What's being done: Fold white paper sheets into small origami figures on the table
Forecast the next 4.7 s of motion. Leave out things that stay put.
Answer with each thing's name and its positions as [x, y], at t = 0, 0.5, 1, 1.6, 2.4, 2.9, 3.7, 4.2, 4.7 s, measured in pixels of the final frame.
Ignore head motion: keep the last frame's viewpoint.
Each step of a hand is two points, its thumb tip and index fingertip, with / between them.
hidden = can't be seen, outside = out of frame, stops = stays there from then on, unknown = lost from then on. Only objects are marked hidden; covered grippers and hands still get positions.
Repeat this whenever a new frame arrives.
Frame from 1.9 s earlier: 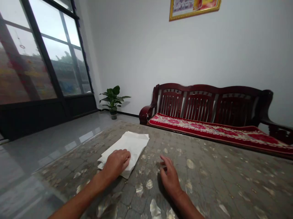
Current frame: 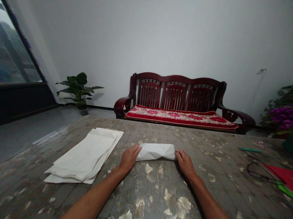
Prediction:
white lined paper sheet: [156, 152] [156, 156] [156, 158] stops
left hand: [140, 148]/[139, 153] [140, 154]/[138, 152] [139, 155]/[137, 154] [139, 152]/[137, 152] [139, 151]/[137, 152] [141, 155]/[143, 157] [156, 170]/[157, 156] unknown
right hand: [176, 152]/[176, 157] [177, 155]/[176, 159] [176, 156]/[177, 158] [177, 156]/[179, 158] [178, 156]/[179, 158] [178, 156]/[180, 157] [181, 156]/[182, 156] [182, 154]/[181, 151] [155, 165]/[157, 153]

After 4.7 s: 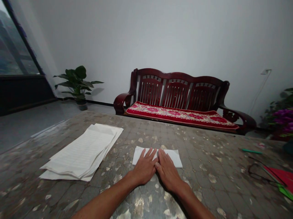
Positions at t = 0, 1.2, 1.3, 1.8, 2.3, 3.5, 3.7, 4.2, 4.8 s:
white lined paper sheet: [157, 157] [157, 157] [158, 156] [157, 157] [158, 156] [161, 164] [160, 169] [154, 170] [154, 153]
left hand: [157, 167]/[161, 155] [139, 156]/[141, 147] [140, 157]/[141, 147] [140, 158]/[139, 146] [143, 161]/[141, 142] [151, 171]/[151, 173] [148, 176]/[148, 177] [141, 175]/[145, 174] [143, 159]/[143, 159]
right hand: [155, 164]/[157, 151] [141, 157]/[143, 148] [142, 158]/[145, 149] [175, 156]/[177, 148] [177, 154]/[178, 151] [188, 165]/[183, 160] [184, 160]/[178, 148] [171, 168]/[162, 165] [168, 164]/[166, 166]

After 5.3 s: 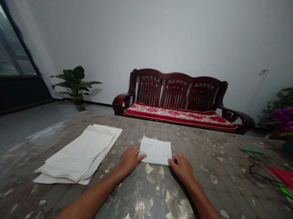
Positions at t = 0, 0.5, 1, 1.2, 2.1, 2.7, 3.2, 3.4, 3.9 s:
left hand: [144, 154]/[138, 158] [142, 154]/[138, 159] [139, 155]/[143, 145] [148, 160]/[154, 158] [156, 160]/[155, 148] [147, 150]/[146, 142] [142, 149]/[141, 141] [142, 145]/[141, 137] [155, 151]/[152, 143]
right hand: [170, 159]/[173, 165] [172, 160]/[172, 165] [172, 160]/[173, 163] [172, 161]/[172, 156] [156, 145]/[154, 140] [152, 152]/[156, 144] [163, 153]/[166, 144] stops

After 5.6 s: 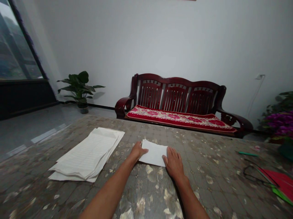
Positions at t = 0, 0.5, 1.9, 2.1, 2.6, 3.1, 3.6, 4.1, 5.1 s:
left hand: [147, 150]/[144, 142] [152, 162]/[153, 162] [147, 166]/[149, 166] [146, 165]/[147, 167] [145, 165]/[145, 164] [145, 163]/[145, 165] [146, 165]/[145, 166] [146, 164]/[145, 166] [146, 163]/[144, 164]
right hand: [165, 156]/[167, 148] [164, 161]/[161, 149] [159, 170]/[158, 170] [159, 165]/[160, 170] [158, 163]/[160, 169] [160, 164]/[162, 168] [158, 165]/[163, 173] [159, 162]/[161, 168] [160, 162]/[161, 165]

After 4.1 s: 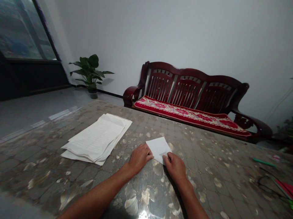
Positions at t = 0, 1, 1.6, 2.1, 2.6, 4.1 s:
left hand: [152, 156]/[150, 157] [152, 154]/[150, 155] [157, 166]/[163, 163] [161, 173]/[166, 164] [159, 174]/[161, 160] [156, 167]/[160, 158]
right hand: [165, 156]/[167, 162] [166, 156]/[167, 159] [169, 156]/[169, 156] [159, 165]/[157, 151] [166, 158]/[167, 147] [174, 158]/[173, 150]

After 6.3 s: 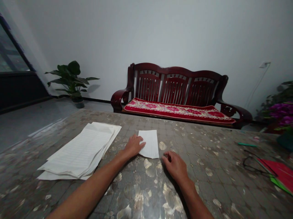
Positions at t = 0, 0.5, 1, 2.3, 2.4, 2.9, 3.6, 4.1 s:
white lined paper sheet: [149, 144] [149, 148] [161, 153] [158, 160] stops
left hand: [147, 143]/[144, 138] [153, 160]/[153, 156] [159, 153]/[155, 153] [162, 146]/[163, 149] [162, 147]/[164, 149] [165, 148]/[166, 151] [142, 151]/[145, 146] [162, 173]/[165, 159]
right hand: [165, 157]/[165, 157] [164, 153]/[162, 151] [166, 154]/[163, 154] [166, 148]/[168, 151] [166, 148]/[168, 151] [166, 151]/[168, 150] [173, 151]/[173, 153] [172, 151]/[172, 154]

